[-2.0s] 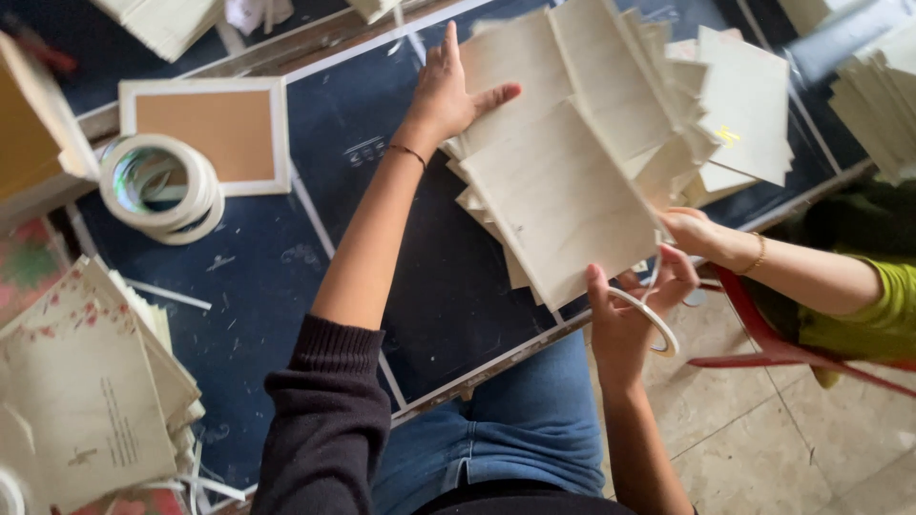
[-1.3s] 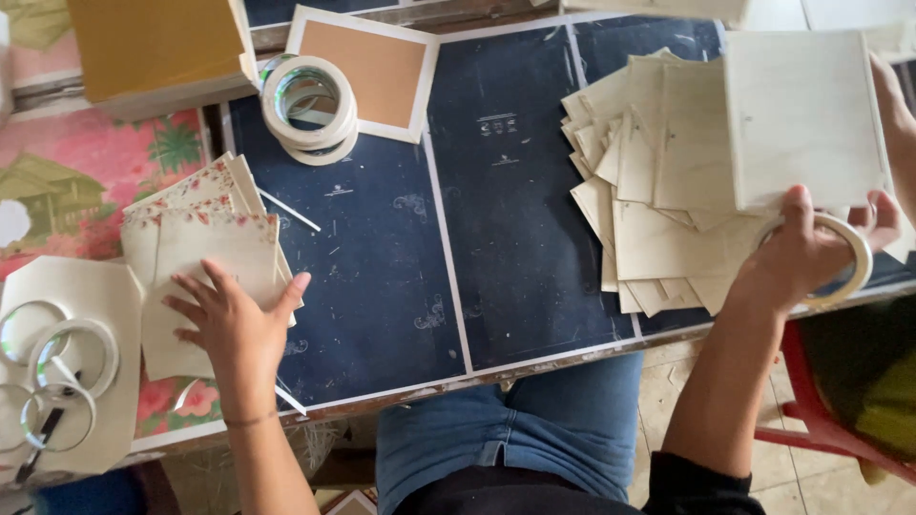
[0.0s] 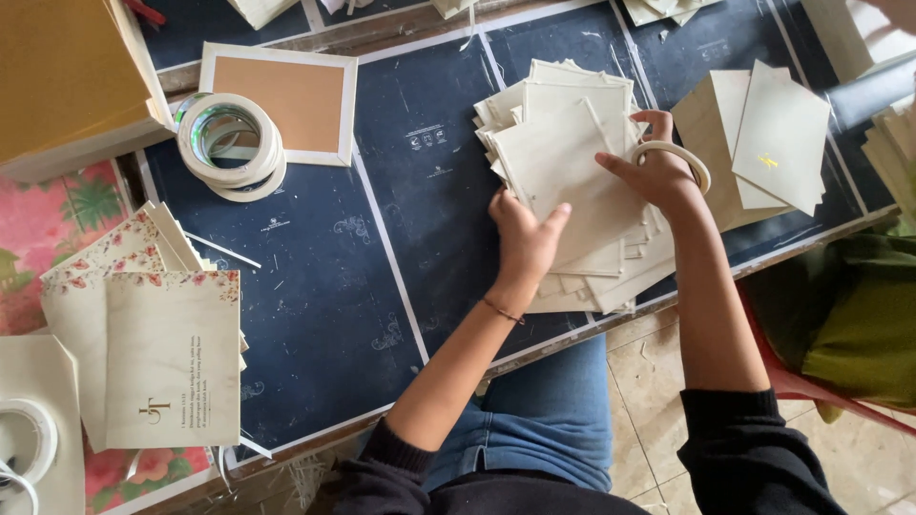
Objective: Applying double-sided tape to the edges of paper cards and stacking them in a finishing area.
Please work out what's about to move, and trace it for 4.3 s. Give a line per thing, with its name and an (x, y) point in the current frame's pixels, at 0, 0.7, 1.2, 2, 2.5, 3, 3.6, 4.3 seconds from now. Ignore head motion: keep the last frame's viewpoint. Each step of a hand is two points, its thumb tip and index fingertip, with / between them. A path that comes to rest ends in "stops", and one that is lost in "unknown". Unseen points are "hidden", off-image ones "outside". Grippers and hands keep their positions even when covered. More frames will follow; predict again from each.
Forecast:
thin white tape roll: (673, 166) (670, 142) (577, 214) (588, 266) (587, 268) (617, 217) (612, 203) (601, 317)
stack of cream cards: (575, 193) (513, 150) (433, 252) (445, 241) (447, 260) (464, 297) (466, 313) (467, 296)
cream marbled card: (565, 179) (535, 193) hidden hidden hidden hidden hidden hidden
cream marbled card: hidden hidden (501, 151) (501, 151) (501, 151) (501, 151) (523, 133) hidden
worn metal cutter: hidden hidden (488, 173) (488, 173) (488, 173) (541, 181) (636, 205) (636, 205)
left hand: (570, 204)/(506, 185) (500, 219)/(479, 186) (406, 291)/(284, 193) (419, 298)/(257, 232) (387, 347)/(281, 182) (433, 326)/(406, 289) (431, 337)/(401, 302) (422, 311)/(366, 238)
right hand: (602, 158)/(637, 122) (580, 205)/(593, 107) (505, 236)/(445, 175) (516, 274)/(561, 197) (536, 283)/(572, 187) (557, 209)/(570, 153) (558, 204)/(579, 132) (544, 327)/(585, 249)

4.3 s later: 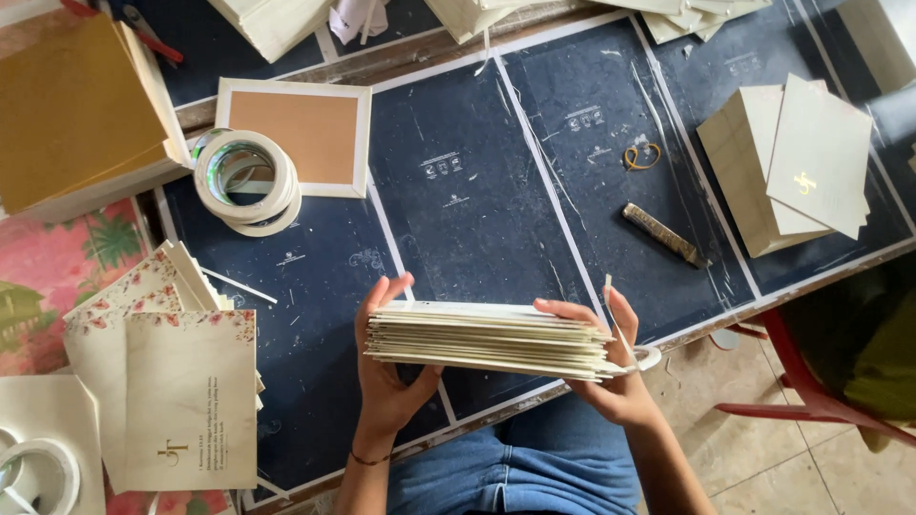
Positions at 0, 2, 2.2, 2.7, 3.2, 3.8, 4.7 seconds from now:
thin white tape roll: (630, 363) (831, 236) (612, 355) (498, 360) (496, 408) (576, 344) (566, 337)
stack of cream cards: (487, 342) (839, 265) hidden hidden hidden hidden hidden
cream card with floral front: (190, 399) (436, 290) (437, 284) stops
left hand: (439, 358)/(381, 281) (419, 310)/(370, 293) (414, 339)/(406, 324) (415, 365)/(410, 352) (422, 369)/(409, 354) stops
right hand: (568, 373)/(610, 290) (681, 243)/(689, 220) (521, 332)/(524, 324) (429, 373)/(435, 369) (422, 449)/(435, 365) (511, 334)/(516, 326) (516, 321)/(524, 317)

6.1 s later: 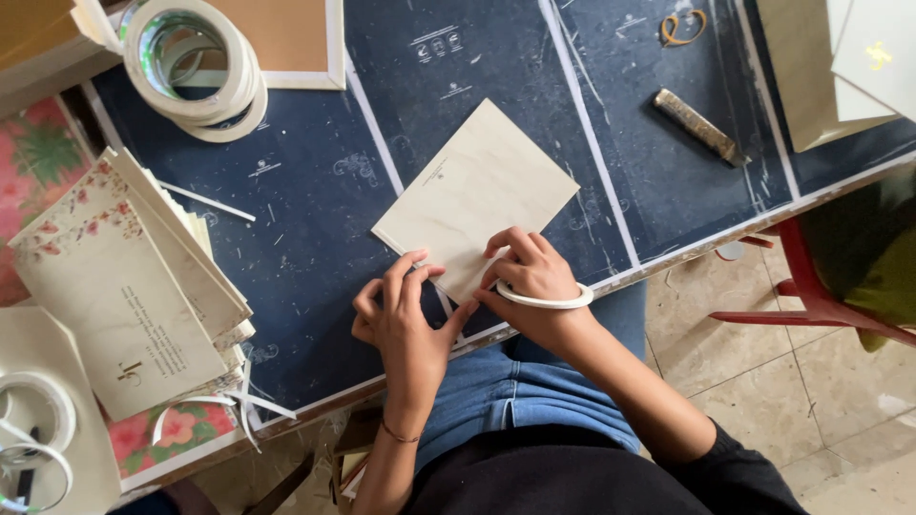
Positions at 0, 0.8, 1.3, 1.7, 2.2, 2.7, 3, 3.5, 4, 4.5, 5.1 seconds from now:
thin white tape roll: (544, 295) (636, 188) (559, 283) (540, 334) (552, 304) (550, 284) (615, 207) (582, 237) (512, 336) (534, 321) (570, 259)
cream card with floral front: (475, 200) (477, 204) (466, 207) (444, 205) (440, 209) (439, 210) (441, 210) (438, 199) (460, 212) stops
left hand: (477, 304)/(442, 278) (471, 304)/(446, 279) (410, 259)/(389, 242) (456, 290)/(439, 280) (468, 307)/(437, 280) (479, 308)/(441, 281) (477, 309)/(440, 281) (449, 304)/(412, 276) (432, 293)/(427, 298) (448, 316)/(422, 296) (456, 316)/(426, 298)
right hand: (478, 291)/(492, 285) (568, 192)/(577, 187) (518, 281)/(520, 282) (468, 325)/(469, 288) (489, 292)/(495, 289) (487, 280)/(494, 273) (546, 217)/(551, 208) (539, 244)/(542, 239) (448, 336)/(443, 307) (465, 307)/(471, 303) (502, 255)/(511, 249)

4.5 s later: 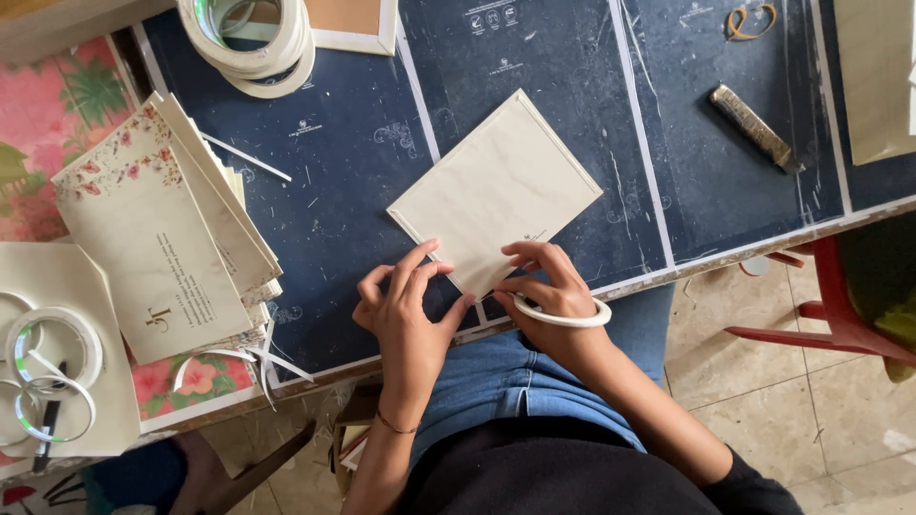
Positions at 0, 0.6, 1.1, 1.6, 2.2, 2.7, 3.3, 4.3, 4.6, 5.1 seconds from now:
thin white tape roll: (561, 310) (606, 252) (655, 197) (600, 266) (628, 317) (663, 355) (786, 236) (558, 310) (587, 310) (650, 281)
cream card with floral front: (495, 196) (492, 195) (491, 196) (455, 199) (456, 198) (532, 303) (726, 68) stops
cream card with floral front: (152, 233) (152, 233) (152, 233) (152, 233) (152, 233) (152, 233) (258, 258) (508, 190) stops
left hand: (472, 297)/(449, 274) (480, 299)/(453, 277) (474, 297)/(450, 277) (498, 255)/(484, 226) (550, 240)/(531, 199) (538, 379)/(551, 326) (270, 322)/(271, 325) (478, 290)/(471, 277) stops
right hand: (493, 290)/(499, 287) (536, 241)/(546, 236) (592, 194)/(603, 194) (546, 253)/(553, 245) (572, 280)/(573, 280) (604, 328)/(630, 298) (729, 166)/(815, 148) (486, 297)/(499, 293) (526, 279)/(534, 285) (593, 252)/(602, 253)

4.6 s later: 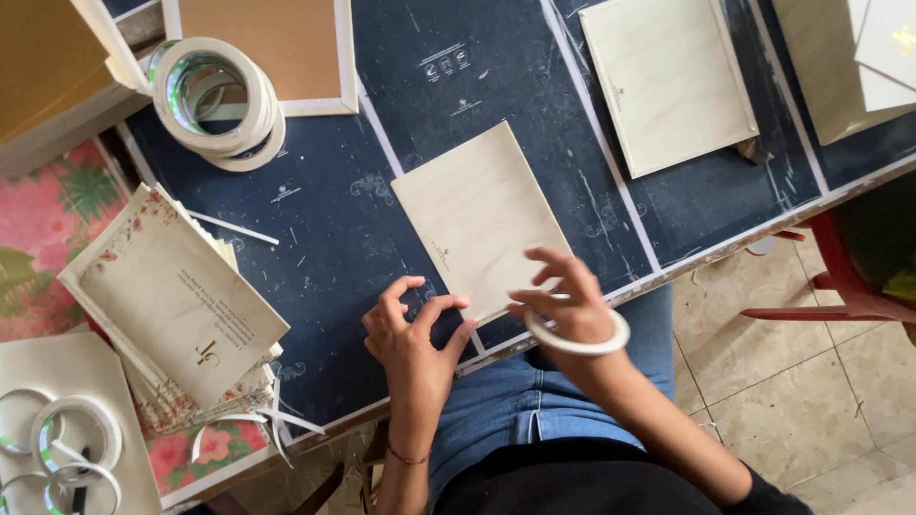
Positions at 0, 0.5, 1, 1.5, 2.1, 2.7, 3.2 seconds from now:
thin white tape roll: (577, 329) (636, 290) (544, 348) (553, 315) (653, 225) (599, 277) (562, 335)
cream card with floral front: (482, 225) (486, 226) (492, 221) (492, 223) (490, 227) (480, 216) (461, 219)
left hand: (476, 327)/(460, 312) (476, 324)/(466, 313) (474, 304)/(466, 296) (479, 326)/(457, 299) (485, 323)/(459, 301) (415, 278)/(394, 266) (479, 310)/(456, 293)
right hand: (513, 307)/(522, 311) (576, 270)/(585, 270) (482, 342)/(481, 307) (488, 303)/(502, 303) (578, 225)/(588, 216) (547, 277)/(553, 276) (496, 326)/(491, 303)

